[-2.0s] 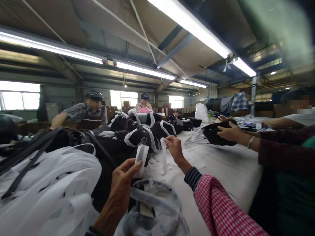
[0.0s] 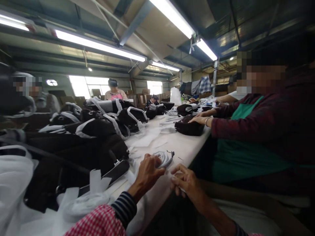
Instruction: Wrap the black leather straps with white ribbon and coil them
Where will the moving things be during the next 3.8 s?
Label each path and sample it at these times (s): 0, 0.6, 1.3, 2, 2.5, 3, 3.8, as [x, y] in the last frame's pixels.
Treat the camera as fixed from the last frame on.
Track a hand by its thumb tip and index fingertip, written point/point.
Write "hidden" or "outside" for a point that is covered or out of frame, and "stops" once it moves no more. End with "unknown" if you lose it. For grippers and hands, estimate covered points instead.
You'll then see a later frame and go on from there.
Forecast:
coiled black strap wrapped in white: [162, 159] [160, 163] [159, 167] [157, 171] [157, 171] [155, 171] [160, 168]
short white ribbon strip: [178, 180] [167, 168] [161, 165] [158, 164] [157, 164] [156, 166] [159, 162]
left hand: [162, 170]/[161, 165] [163, 177]/[165, 175] [156, 163]/[157, 166] [156, 158]/[155, 165] [155, 157]/[155, 166] [155, 166]/[157, 166] [157, 161]/[157, 164]
right hand: [169, 178]/[171, 174] [163, 168]/[165, 175] [160, 161]/[163, 168] [157, 166]/[162, 170] [156, 167]/[162, 171] [156, 168]/[161, 166] [159, 172]/[163, 171]

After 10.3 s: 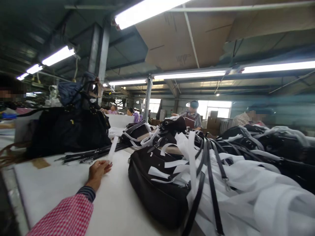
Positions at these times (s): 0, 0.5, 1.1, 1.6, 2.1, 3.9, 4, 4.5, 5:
short white ribbon strip: [112, 151] hidden hidden outside outside outside outside outside hidden

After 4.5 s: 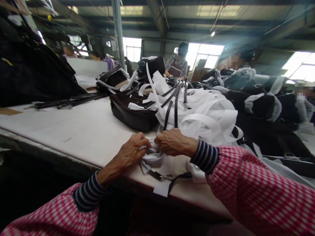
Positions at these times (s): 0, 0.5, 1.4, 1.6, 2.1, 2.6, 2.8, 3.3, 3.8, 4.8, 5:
coiled black strap wrapped in white: [153, 155] [153, 156] [156, 154] [156, 154] [155, 156] [152, 155] [152, 155] [153, 157] [153, 160] [152, 164] [153, 161]
left hand: [145, 150]/[150, 150] [148, 149]/[150, 148] [148, 145]/[149, 144] [152, 145]/[152, 145] [148, 150]/[151, 147] [148, 150]/[149, 150] [147, 148]/[150, 150] [152, 155]/[155, 155] [150, 155]/[157, 151] [156, 154]/[156, 154] [158, 153]/[154, 155]
right hand: [159, 145]/[161, 148] [153, 146]/[153, 147] [166, 147]/[161, 145] [167, 145]/[161, 143] [163, 144]/[157, 142] [171, 167]/[157, 160] [171, 163]/[157, 161] [171, 163]/[159, 163] [167, 162]/[160, 164] [167, 158]/[161, 162] [167, 156]/[161, 160]

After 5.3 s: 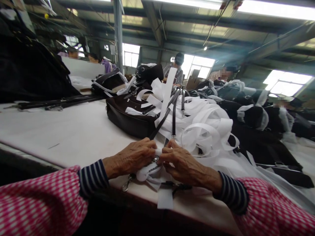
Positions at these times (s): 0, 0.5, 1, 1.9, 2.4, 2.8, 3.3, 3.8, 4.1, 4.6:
short white ribbon strip: hidden hidden hidden [174, 167] [172, 170] [166, 167] [159, 162] [141, 160] [140, 163] [144, 161]
left hand: [154, 158]/[155, 161] [151, 156]/[152, 160] [149, 155]/[152, 158] [145, 158]/[149, 158] [150, 156]/[148, 161] [149, 156]/[147, 160] [145, 155]/[146, 161] [152, 167]/[152, 158] [149, 168]/[148, 157] [132, 159]/[138, 162]
right hand: [167, 164]/[159, 168] [162, 160]/[158, 159] [159, 154]/[164, 159] [154, 158]/[163, 156] [153, 157]/[157, 159] [165, 159]/[153, 156] [163, 157]/[153, 160] [157, 156]/[155, 157] [156, 156]/[155, 160] [156, 158]/[158, 163]

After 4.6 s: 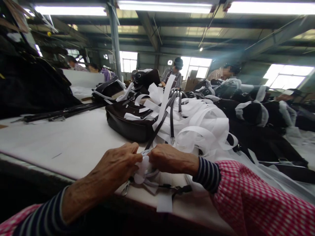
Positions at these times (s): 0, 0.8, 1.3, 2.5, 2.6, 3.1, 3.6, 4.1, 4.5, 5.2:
coiled black strap wrapped in white: [147, 170] [146, 165] [147, 169] [148, 174] [148, 174] [147, 174] [151, 173] [153, 176] [150, 171] [152, 172]
short white ribbon strip: [143, 165] [146, 157] [144, 166] hidden hidden hidden hidden hidden hidden hidden
left hand: [132, 164]/[137, 167] [147, 157]/[147, 150] [143, 164]/[150, 163] [152, 162]/[155, 164] [153, 163]/[154, 165] [146, 163]/[147, 159] [149, 165]/[149, 158] [152, 170]/[155, 172] [148, 167]/[153, 161] [143, 169]/[148, 168]
right hand: [155, 162]/[157, 166] [153, 164]/[157, 168] [154, 165]/[155, 168] [155, 165]/[156, 167] [155, 165]/[156, 167] [155, 165]/[154, 167] [156, 164]/[155, 167] [155, 166]/[152, 158] [155, 166]/[151, 154] [156, 162]/[158, 164]

